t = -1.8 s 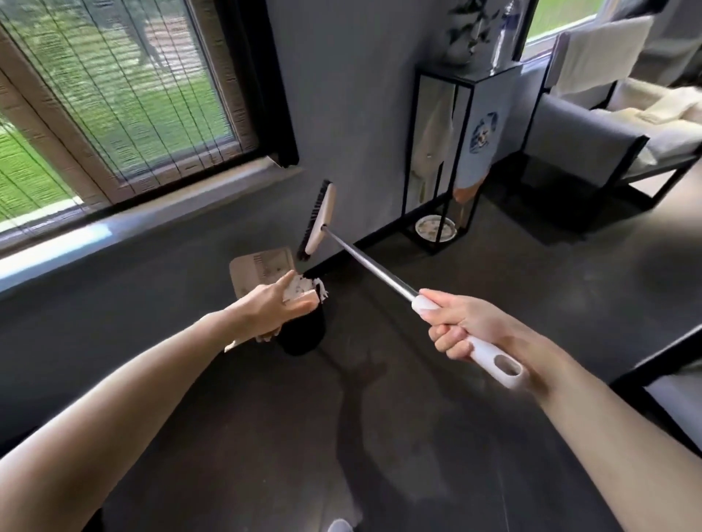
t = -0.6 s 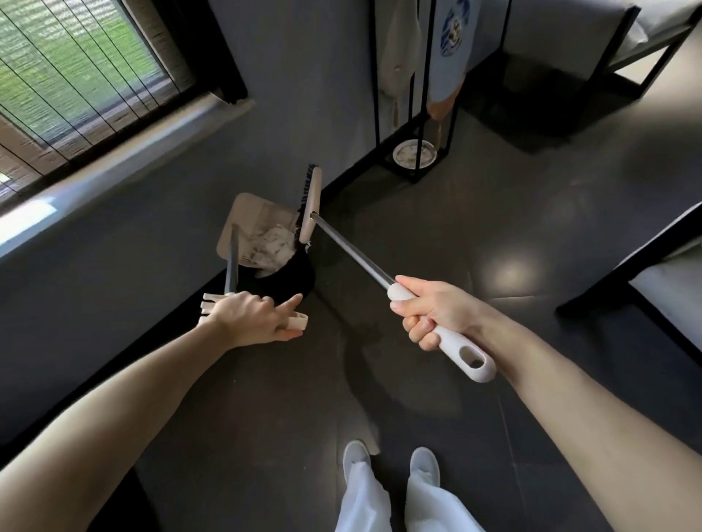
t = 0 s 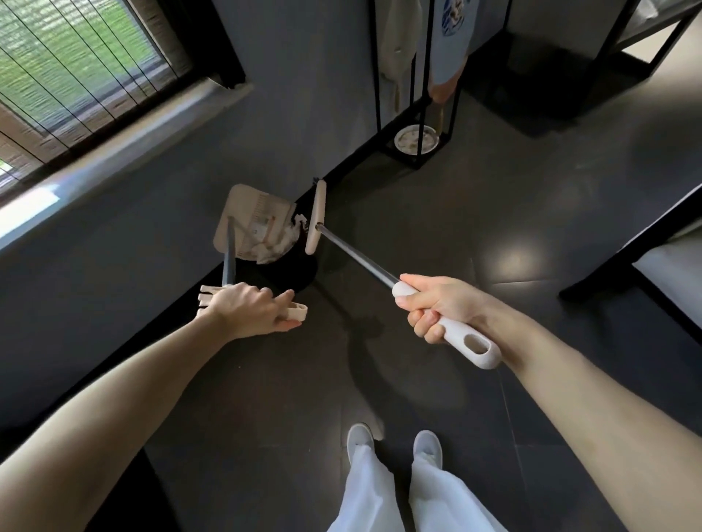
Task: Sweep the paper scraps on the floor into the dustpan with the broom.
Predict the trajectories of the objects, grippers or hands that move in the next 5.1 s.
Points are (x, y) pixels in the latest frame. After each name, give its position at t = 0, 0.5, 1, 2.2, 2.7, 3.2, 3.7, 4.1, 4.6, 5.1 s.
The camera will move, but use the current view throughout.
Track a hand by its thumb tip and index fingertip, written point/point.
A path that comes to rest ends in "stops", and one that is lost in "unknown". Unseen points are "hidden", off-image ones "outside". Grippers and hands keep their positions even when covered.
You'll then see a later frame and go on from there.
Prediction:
broom with white handle: (367, 263) (363, 259) (363, 274) (337, 384) outside outside hidden outside outside hidden
beige long-handled dustpan: (252, 224) (241, 216) (229, 197) outside outside outside hidden hidden hidden hidden
left hand: (300, 321)/(300, 281) (301, 348)/(303, 302) (289, 344)/(294, 295) (33, 479)/outside outside unknown
right hand: (395, 301)/(395, 277) (386, 295)/(388, 270) (384, 302)/(386, 279) (364, 394)/(364, 376) outside outside unknown

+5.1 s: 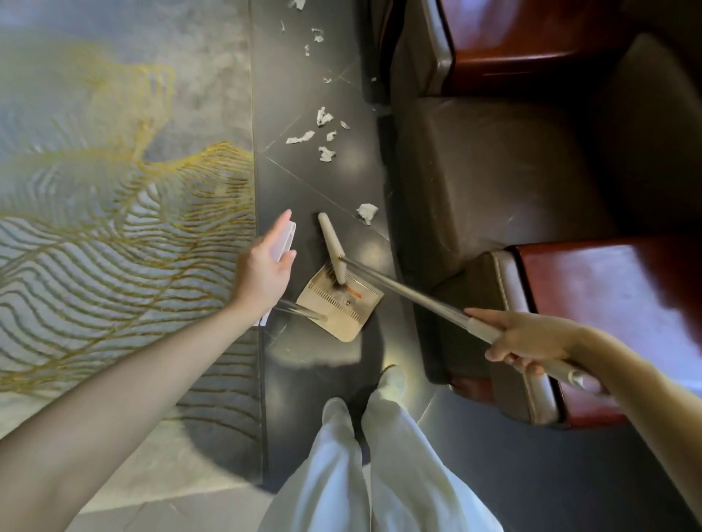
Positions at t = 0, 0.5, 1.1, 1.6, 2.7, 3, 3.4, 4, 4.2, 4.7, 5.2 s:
broom with white handle: (422, 301) (440, 165) (433, 126) (378, 23) outside outside outside outside outside outside outside
beige long-handled dustpan: (338, 303) (355, 197) (362, 145) (316, 58) (312, 18) outside outside outside outside stops
long twisted paper scrap: (301, 137) (301, 137) (301, 137) (301, 137) outside outside outside outside outside stops
left hand: (288, 253)/(284, 213) (317, 150)/(310, 112) (301, 96)/(291, 65) (266, 24)/outside outside outside outside outside outside outside outside
right hand: (490, 358)/(458, 309) (478, 202)/(468, 199) (479, 148)/(459, 143) (395, 49)/(395, 47) outside (421, 9)/(419, 3) (413, 6)/(408, 12) outside outside outside outside

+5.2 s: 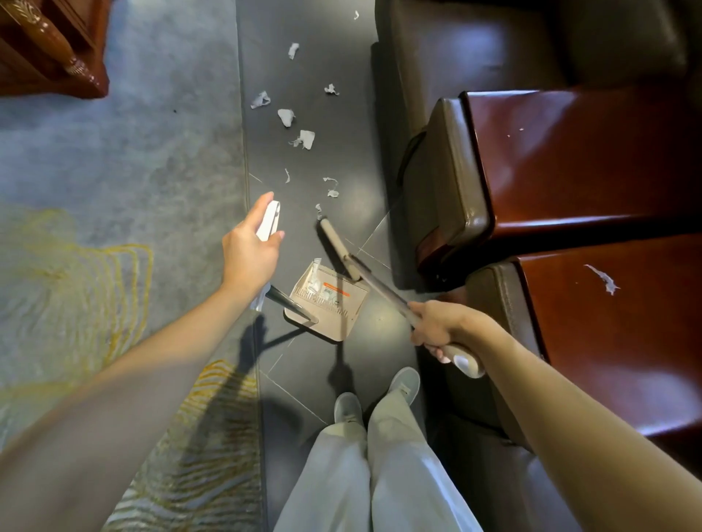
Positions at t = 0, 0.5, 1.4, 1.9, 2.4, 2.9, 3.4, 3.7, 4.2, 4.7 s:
broom with white handle: (389, 296) (397, 269) (320, 321) (338, 411) (352, 426) (391, 344) (370, 329) (378, 340) (371, 370) (346, 356)
beige long-handled dustpan: (325, 302) (324, 304) (267, 300) (263, 337) (274, 336) (270, 295) (277, 280) (278, 284) (264, 289) (260, 294)
left hand: (278, 232)/(270, 195) (273, 243)/(263, 203) (247, 225)/(259, 185) (269, 248)/(291, 216) (284, 259)/(307, 229) (273, 241)/(294, 209) (278, 222)/(297, 189) (277, 223)/(296, 191) (270, 231)/(291, 198) (265, 219)/(286, 190)
right hand: (413, 337)/(409, 308) (429, 310)/(416, 277) (326, 374)/(337, 343) (324, 485)/(348, 449) (329, 493)/(362, 461) (391, 378)/(391, 378) (371, 365)/(367, 362) (380, 388)/(390, 369) (360, 416)/(384, 399) (312, 396)/(343, 387)

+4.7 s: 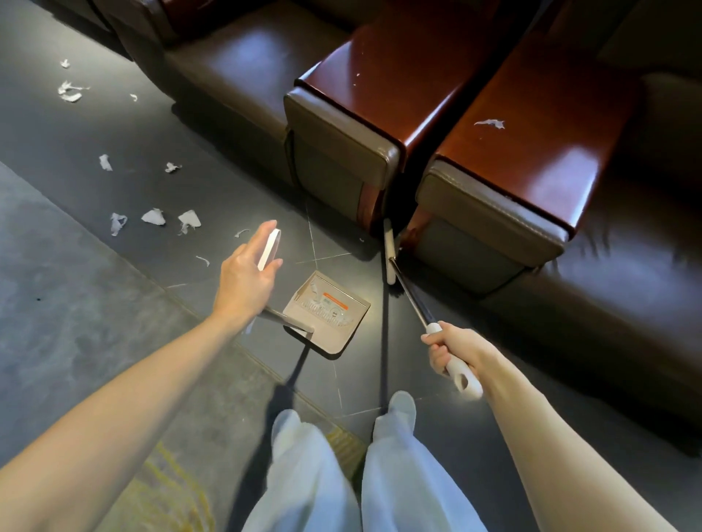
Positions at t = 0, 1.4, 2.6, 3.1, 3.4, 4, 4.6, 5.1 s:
broom with white handle: (415, 301) (333, 334) (336, 345) (339, 306) (340, 304) (302, 330) (215, 285) (195, 215)
beige long-handled dustpan: (325, 313) (223, 319) (229, 320) (225, 310) (223, 306) (194, 340) (137, 336) (119, 301)
left hand: (276, 257)/(273, 221) (200, 236)/(200, 196) (211, 230)/(210, 192) (205, 224)/(204, 184) (207, 223)/(205, 182) (165, 264)/(163, 223) (94, 276)/(83, 237) (78, 261)/(61, 223)
right hand: (425, 345)/(431, 324) (311, 382)/(338, 355) (317, 405)/(346, 371) (321, 340)/(348, 322) (321, 343)/(343, 324) (298, 378)/(322, 346) (219, 310)/(224, 303) (209, 224)/(209, 224)

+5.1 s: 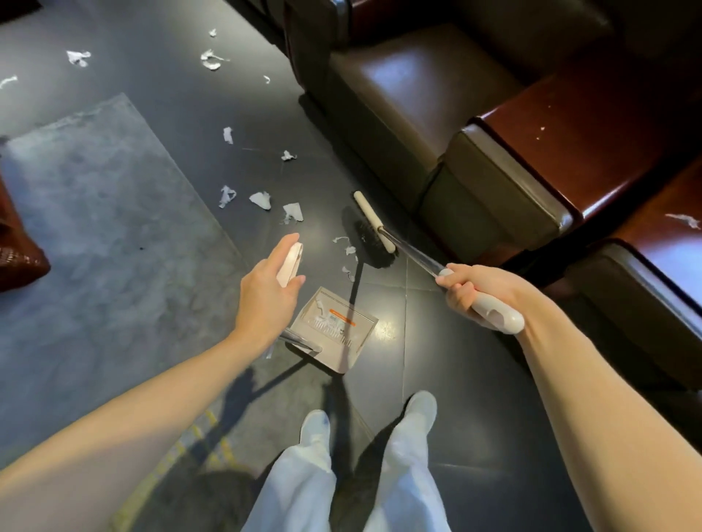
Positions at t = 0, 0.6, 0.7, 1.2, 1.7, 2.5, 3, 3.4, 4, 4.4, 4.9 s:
broom with white handle: (421, 260) (429, 224) (437, 224) (455, 210) (354, 205) (316, 75) (313, 82) (333, 59) (298, 118) (321, 165) (266, 49)
beige long-handled dustpan: (330, 330) (387, 271) (392, 270) (392, 263) (343, 251) (299, 151) (297, 103) (298, 96) (300, 168) (298, 204) (277, 151)
small curled paper scrap: (350, 249) (373, 232) (375, 232) hidden hidden hidden hidden hidden hidden hidden hidden
triangular white paper scrap: (260, 200) (260, 200) (260, 200) (260, 200) (260, 200) (260, 200) (260, 200) (262, 190) (270, 150) hidden hidden
left hand: (300, 276)/(299, 236) (336, 240)/(321, 204) (344, 235)/(330, 201) (329, 240)/(305, 209) (280, 227)/(245, 206) (247, 134)/(219, 110) (236, 93)/(211, 75) (235, 83)/(209, 63) (245, 178)/(212, 159) (233, 193)/(198, 174) (217, 144)/(184, 119)
right hand: (439, 276)/(430, 273) (467, 253)/(460, 245) (476, 256)/(461, 242) (478, 216)/(498, 223) (389, 213)/(373, 213) (345, 78)/(332, 87) (350, 89)/(328, 91) (374, 44)/(345, 58) (342, 112)/(317, 124) (365, 147)/(338, 159) (294, 31)/(284, 51)

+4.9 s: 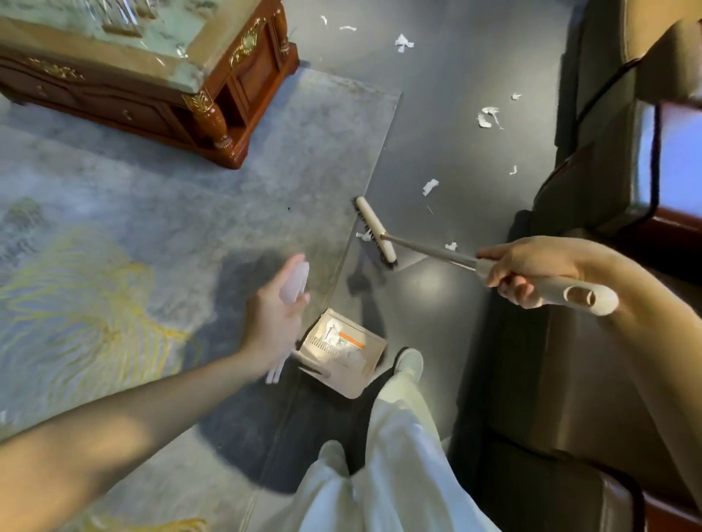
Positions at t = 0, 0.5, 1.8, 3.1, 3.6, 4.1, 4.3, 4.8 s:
broom with white handle: (444, 255) (454, 152) (453, 184) (525, 188) (533, 99) (518, 101) (504, 114) (501, 91)
beige long-handled dustpan: (341, 353) (402, 213) (379, 194) (441, 175) (466, 98) (474, 115) (469, 115) (443, 112)
ragged white paper scrap: (364, 235) (364, 235) (345, 253) hidden hidden hidden hidden hidden
oblong white paper scrap: (430, 186) (430, 186) (430, 186) (430, 186) (430, 186) (487, 90) (474, 99) hidden
left hand: (304, 296)/(301, 255) (344, 187)/(335, 152) (335, 154)/(330, 120) (422, 123)/(430, 96) (431, 52)/(433, 24) (444, 65)/(445, 40) (438, 62)/(438, 38) (415, 72)/(414, 46)
right hand: (482, 274)/(464, 265) (483, 172)/(467, 173) (509, 213)/(489, 205) (576, 221)/(554, 204) (561, 122)/(548, 125) (552, 120)/(536, 125) (538, 135)/(522, 140) (544, 103)/(519, 105)

